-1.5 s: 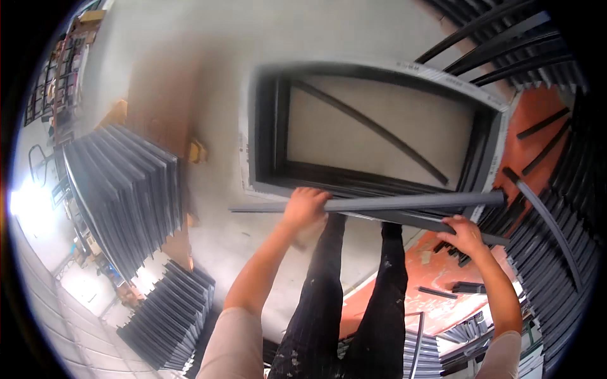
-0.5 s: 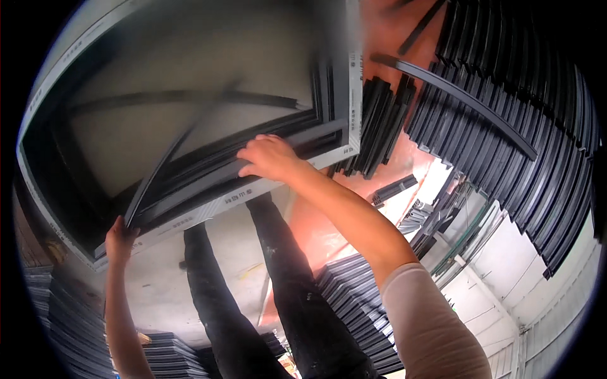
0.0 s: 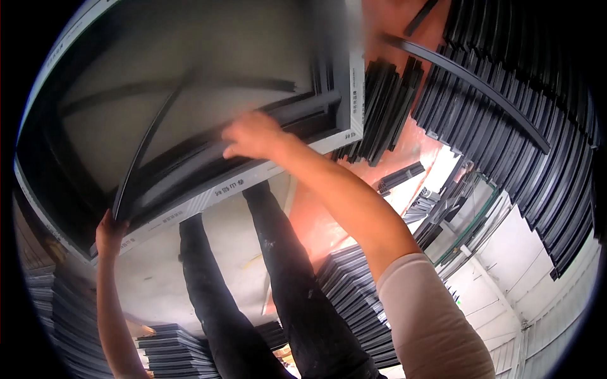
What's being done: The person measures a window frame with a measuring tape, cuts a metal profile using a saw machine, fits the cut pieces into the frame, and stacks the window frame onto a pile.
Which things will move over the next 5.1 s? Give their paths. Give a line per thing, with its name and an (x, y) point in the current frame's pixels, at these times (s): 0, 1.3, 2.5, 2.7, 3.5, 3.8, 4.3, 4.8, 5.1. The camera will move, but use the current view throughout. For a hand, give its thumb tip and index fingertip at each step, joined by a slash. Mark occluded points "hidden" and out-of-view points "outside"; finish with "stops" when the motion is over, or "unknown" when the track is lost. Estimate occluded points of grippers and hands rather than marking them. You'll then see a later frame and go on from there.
dark window frame with white protective tape: (194, 90) (194, 90) (194, 90) (183, 114) (189, 112) (193, 116) (194, 112) (185, 111) (172, 109)
long dark gray metal profile strip: (218, 152) (216, 178) (216, 188) (213, 189) (218, 191) (222, 193) (224, 191) (219, 193) (196, 194)
long dark gray metal profile strip: (136, 161) (136, 183) (144, 184) (150, 183) (167, 180) (165, 179) (176, 180) (176, 190) (141, 226)
left hand: (125, 222)/(115, 210) (127, 232)/(117, 215) (133, 226)/(126, 209) (136, 227)/(131, 208) (149, 225)/(143, 218) (148, 224)/(140, 215) (148, 225)/(140, 211) (151, 228)/(142, 213) (133, 256)/(128, 251)
right hand: (232, 157)/(234, 143) (248, 181)/(236, 155) (268, 160)/(266, 148) (271, 162)/(266, 150) (282, 169)/(276, 155) (295, 161)/(286, 149) (295, 165)/(287, 149) (298, 166)/(286, 147) (246, 182)/(243, 167)

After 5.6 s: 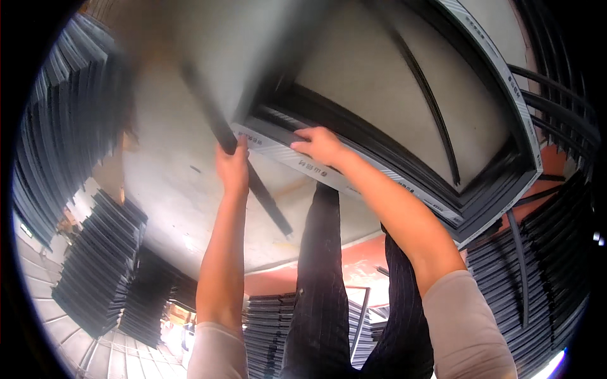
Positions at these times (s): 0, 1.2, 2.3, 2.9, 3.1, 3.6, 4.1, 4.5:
dark window frame with white protective tape: (394, 109) (417, 124) (417, 124) (426, 128) (425, 127) (430, 125) (417, 116) (401, 103)
long dark gray metal profile strip: (337, 163) (378, 191) (378, 191) (389, 197) (390, 197) (396, 198) (381, 194) (344, 181)
long dark gray metal profile strip: (239, 159) (513, 59) (487, 93) (488, 94) (487, 94) (486, 91) (462, 56) (452, 42)
left hand: (244, 141)/(237, 142) (567, 100)/(545, 91) (421, 19)/(420, 27) (424, 11)/(419, 17) (423, 11)/(419, 15) (427, 6)/(422, 9) (333, 181)/(330, 191) (355, 189)/(357, 193)
right hand: (296, 149)/(299, 133) (469, 219)/(506, 194) (518, 158)/(518, 161) (521, 148)/(517, 144) (523, 146)/(517, 142) (526, 146)/(516, 140) (514, 124)/(529, 108) (524, 142)/(537, 121)

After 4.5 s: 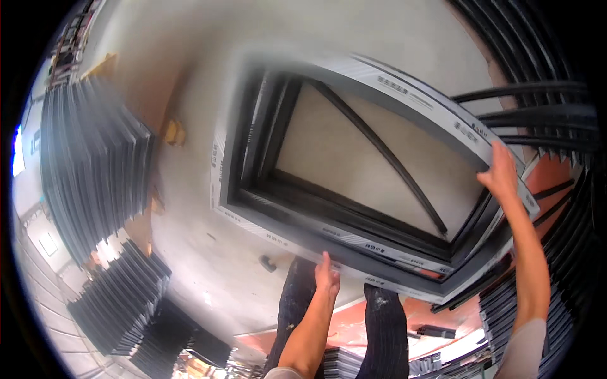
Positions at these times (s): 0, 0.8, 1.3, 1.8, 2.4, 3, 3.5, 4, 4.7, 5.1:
dark window frame with white protective tape: (365, 171) hidden hidden hidden (41, 201) (47, 171) (46, 171) (45, 175) (33, 185) (28, 196)
left hand: (324, 253)/(330, 256) (176, 290)/(193, 278) unknown

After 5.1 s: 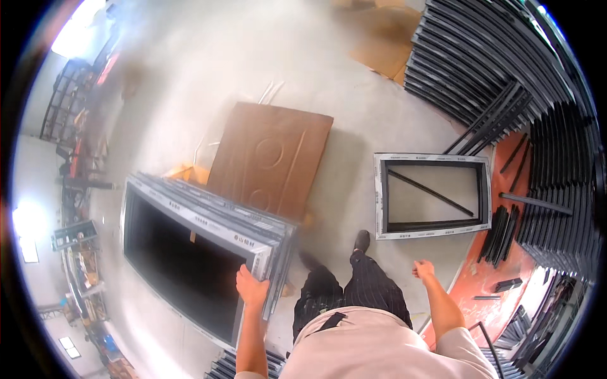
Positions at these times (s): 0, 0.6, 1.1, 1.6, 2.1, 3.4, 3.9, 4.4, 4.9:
dark window frame with white protective tape: (190, 261) (225, 208) hidden hidden hidden hidden hidden hidden hidden
left hand: (266, 281)/(244, 266) (264, 261)/(257, 256) (439, 256)/(438, 253) (483, 315)/(482, 311) (444, 236)/(440, 234) (526, 272)/(524, 271) (550, 266)/(549, 266) (560, 284)/(558, 284) (568, 272)/(567, 273)
right hand: (414, 263)/(414, 266) (374, 263)/(374, 265) (407, 295)/(404, 296) (421, 340)/(419, 339) (445, 336)/(443, 335) (512, 335)/(511, 335) (524, 327)/(521, 327) (556, 311)/(555, 311) (559, 307)/(556, 308)

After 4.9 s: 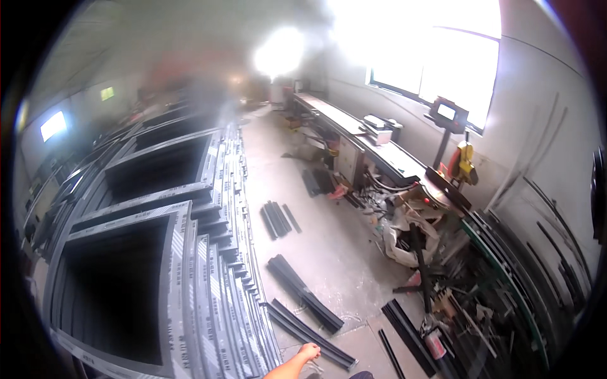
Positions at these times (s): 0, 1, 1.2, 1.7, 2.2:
left hand: (319, 348)/(319, 351) (325, 285)/(325, 287) (324, 247)/(324, 249) (336, 222)/(335, 224) (350, 207)/(348, 210)
right hand: outside (409, 267)/(408, 270) (419, 255)/(418, 258) (476, 172)/(476, 174) (470, 170)/(471, 172)

